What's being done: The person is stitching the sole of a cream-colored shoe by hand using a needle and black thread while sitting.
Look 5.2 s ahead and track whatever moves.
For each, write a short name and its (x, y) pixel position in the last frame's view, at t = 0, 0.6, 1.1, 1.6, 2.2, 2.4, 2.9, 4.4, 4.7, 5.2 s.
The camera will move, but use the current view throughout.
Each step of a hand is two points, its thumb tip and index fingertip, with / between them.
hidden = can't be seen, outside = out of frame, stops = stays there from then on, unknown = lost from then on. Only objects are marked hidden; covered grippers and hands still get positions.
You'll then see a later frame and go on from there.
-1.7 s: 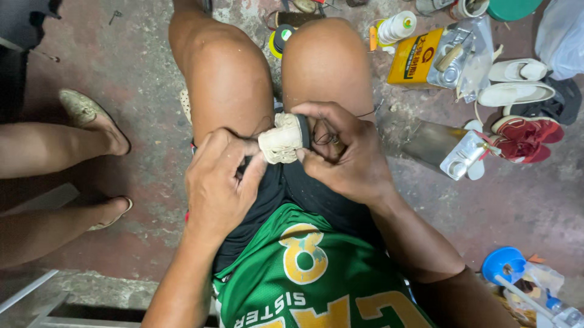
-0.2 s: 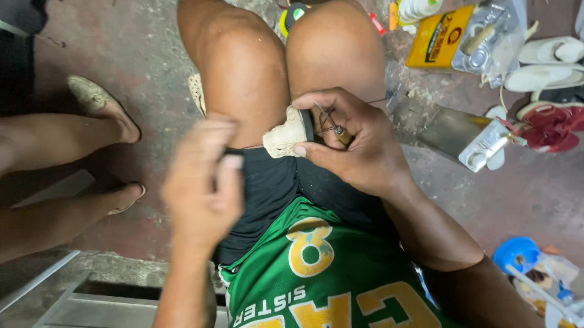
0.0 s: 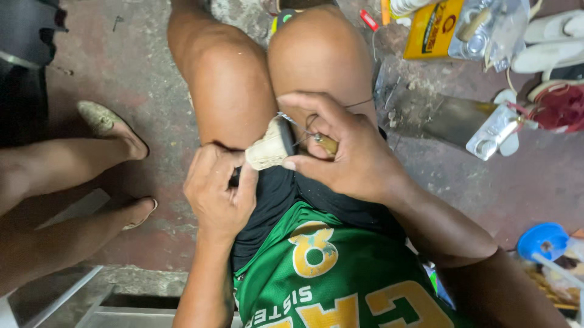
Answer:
cream cutout shoe with black sole: (272, 145) (263, 152) (273, 141) (271, 144) (273, 144) (275, 147) (276, 139) (258, 164) (249, 164) (247, 148)
wooden-handled stitching awl: (323, 142) (292, 145) (303, 134) (306, 137) (339, 137) (329, 104) (340, 112) (320, 182) (304, 178) (314, 172)
black thread: (315, 123) (355, 109) (372, 104) (369, 106) (301, 145) (302, 149) (305, 144) (198, 153) stops
left hand: (254, 155)/(245, 156) (256, 156)/(228, 177) (201, 165)/(207, 167) (254, 153)/(236, 165) (253, 157)/(231, 166) (254, 160)/(233, 170) (259, 171)/(249, 151) (214, 156)/(241, 129) (212, 158)/(241, 130) (248, 158)/(250, 133)
right hand: (290, 168)/(286, 100) (277, 170)/(259, 122) (285, 156)/(272, 119) (284, 155)/(275, 118) (336, 113)/(338, 134) (316, 106)/(325, 127) (330, 100)/(330, 124) (301, 181)/(281, 162) (279, 173)/(256, 151) (298, 167)/(278, 145)

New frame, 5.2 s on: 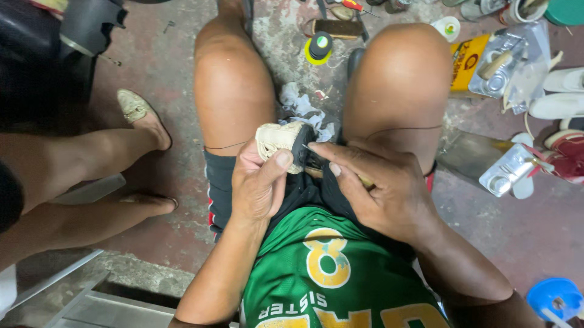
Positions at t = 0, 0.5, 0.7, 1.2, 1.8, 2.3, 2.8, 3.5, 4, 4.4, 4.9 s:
cream cutout shoe with black sole: (285, 146) (297, 145) (296, 141) (305, 147) (307, 145) (310, 143) (314, 145) (318, 147) (320, 146) (325, 141) (339, 144)
wooden-handled stitching awl: (351, 173) (360, 169) (370, 169) (355, 171) (346, 164) (344, 156) (346, 161) (345, 161) (377, 165) (396, 157) (431, 154)
black thread: (401, 129) (401, 129) (401, 129) (401, 129) (401, 129) (401, 129) (401, 129) (401, 129) (401, 129) (226, 147) (242, 173)
left hand: (286, 154)/(288, 132) (285, 148)/(297, 130) (300, 156)/(302, 139) (320, 171)/(317, 154) (321, 171)/(318, 150) (325, 166)/(322, 149) (331, 170)/(326, 152) (333, 170)/(328, 152) (337, 169)/(331, 151) (282, 160)/(290, 161) (144, 179)/(122, 166)
right hand: (336, 166)/(321, 143) (348, 169)/(326, 144) (351, 164)/(333, 143) (359, 169)/(344, 160) (357, 164)/(349, 157) (361, 168)/(348, 152) (363, 163)/(353, 158) (357, 164)/(356, 161) (361, 163)/(362, 159) (378, 154)/(373, 151) (408, 154)/(412, 156)

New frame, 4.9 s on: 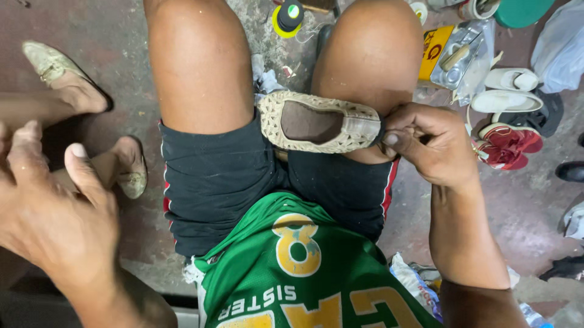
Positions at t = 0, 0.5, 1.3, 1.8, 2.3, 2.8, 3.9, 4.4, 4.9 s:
cream cutout shoe with black sole: (319, 123) (323, 124) (322, 115) (317, 123) (323, 123) (321, 131) (322, 146) (318, 104) (333, 109)
wooden-handled stitching awl: (411, 137) (419, 135) (399, 136) (372, 139) (369, 142) (362, 149) hidden (396, 151) (404, 165)
black thread: (214, 150) (276, 160) (296, 104) (340, 143) (345, 146) hidden (358, 140) (366, 145) (362, 136)
left hand: (84, 154)/(51, 136) (267, 169)/(258, 161) (301, 136)/(311, 123) (307, 142)/(315, 133) (318, 146)/(319, 137) (321, 154)/(320, 148) (349, 146)/(349, 115) (356, 155)/(356, 142) (305, 149)/(316, 103)
right hand: (389, 135)/(392, 138) (400, 134)/(401, 139) (379, 136)/(371, 132) (379, 141)/(371, 131) (381, 146)/(376, 132) (355, 154)/(375, 150) (388, 132)/(421, 136) (367, 154)/(397, 149) (366, 181)/(369, 173)

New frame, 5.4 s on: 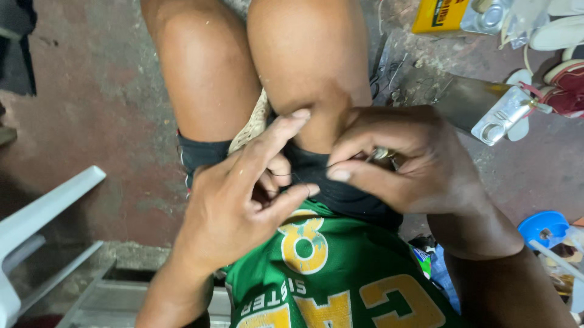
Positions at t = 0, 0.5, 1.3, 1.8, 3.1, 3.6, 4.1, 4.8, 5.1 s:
cream cutout shoe with black sole: (254, 126) (254, 126) (254, 126) (286, 126) (284, 140) (295, 128) (300, 132) (289, 136) (290, 130)
wooden-handled stitching awl: (381, 155) (374, 157) (365, 159) (363, 148) (339, 147) (369, 141) (361, 145) (379, 163) (325, 133)
black thread: (297, 178) (321, 129) (331, 115) (364, 101) (367, 103) (247, 168) (377, 99) (330, 126) (369, 98)
left hand: (308, 191)/(289, 113) (325, 199)/(276, 102) (199, 161)/(197, 136) (261, 179)/(248, 143) (182, 179)/(164, 205) (103, 178)/(72, 182) (290, 150)/(259, 169) (279, 148)/(264, 170) (280, 148)/(256, 166)
right hand: (328, 168)/(332, 162) (506, 46)/(504, 45) (323, 172)/(311, 120) (327, 159)/(321, 105) (307, 160)/(284, 119) (335, 155)/(317, 113) (329, 161)/(312, 115) (338, 192)/(345, 93) (305, 155)/(309, 110)

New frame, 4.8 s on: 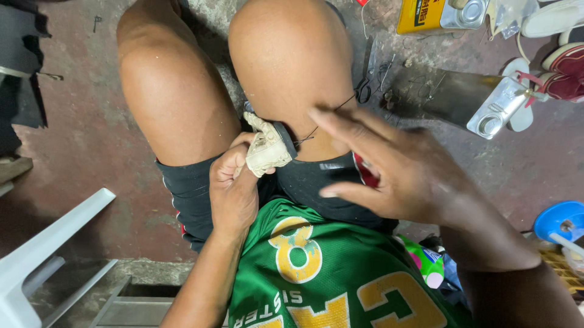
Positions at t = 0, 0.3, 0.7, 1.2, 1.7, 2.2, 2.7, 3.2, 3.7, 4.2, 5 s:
cream cutout shoe with black sole: (269, 146) (267, 140) (274, 142) (269, 149) (279, 159) (276, 151) (254, 136) (248, 144) (234, 149) (239, 131) (238, 128)
wooden-handled stitching awl: (358, 164) (303, 139) (311, 143) (318, 140) (351, 126) (360, 106) (378, 137) (342, 173) (284, 188) (309, 176) (296, 173)
black thread: (315, 129) (349, 98) (349, 100) (347, 99) (306, 162) (307, 158) (309, 138) (387, 109) stops
left hand: (263, 157)/(252, 181) (267, 158)/(244, 178) (260, 158)/(269, 148) (267, 154)/(240, 165) (295, 164)/(237, 178) (258, 183)/(265, 166) (248, 161)/(248, 133) (199, 177)/(223, 134) (204, 185)/(225, 136) (244, 168)/(239, 135) (218, 173)/(221, 133)
right hand: (322, 197)/(314, 99) (287, 162)/(283, 119) (288, 159)/(286, 123) (296, 166)/(300, 130) (327, 136)/(332, 151) (332, 113)/(337, 133) (387, 109)/(362, 109) (315, 166)/(300, 148) (260, 188)/(230, 173) (291, 177)/(260, 158) (278, 174)/(246, 158)

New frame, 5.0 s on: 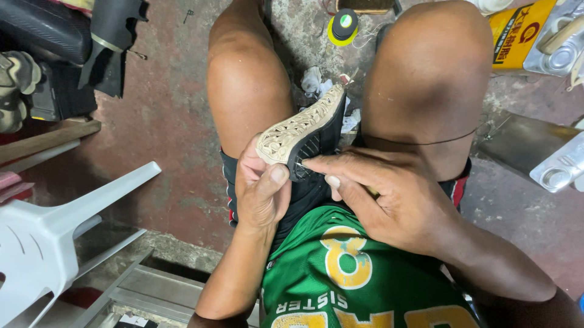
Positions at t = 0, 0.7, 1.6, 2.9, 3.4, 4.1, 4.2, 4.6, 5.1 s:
cream cutout shoe with black sole: (306, 132) (313, 122) (317, 132) (321, 130) (329, 119) (328, 119) (326, 122) (321, 128) (318, 129)
wooden-handled stitching awl: (356, 185) (373, 177) (385, 176) (394, 171) (427, 156) (424, 152) (416, 156) (407, 170) (374, 170)
black thread: (429, 142) (429, 142) (429, 142) hidden (256, 173) (293, 172) (305, 152) (379, 146) (391, 137)
left hand: (278, 170)/(285, 134) (328, 178)/(319, 148) (336, 183)/(328, 159) (335, 181)/(329, 157) (155, 194)/(139, 188) (249, 143)/(270, 150) (287, 143)/(305, 147) (321, 165)/(330, 160) (324, 168)/(332, 159)
right hand: (337, 183)/(312, 161) (368, 171)/(349, 159) (358, 173)/(353, 166) (368, 170)/(369, 166) (406, 159)/(404, 158) (398, 159)/(387, 151) (392, 162)/(382, 156) (393, 169)/(376, 160) (380, 176)/(371, 164)

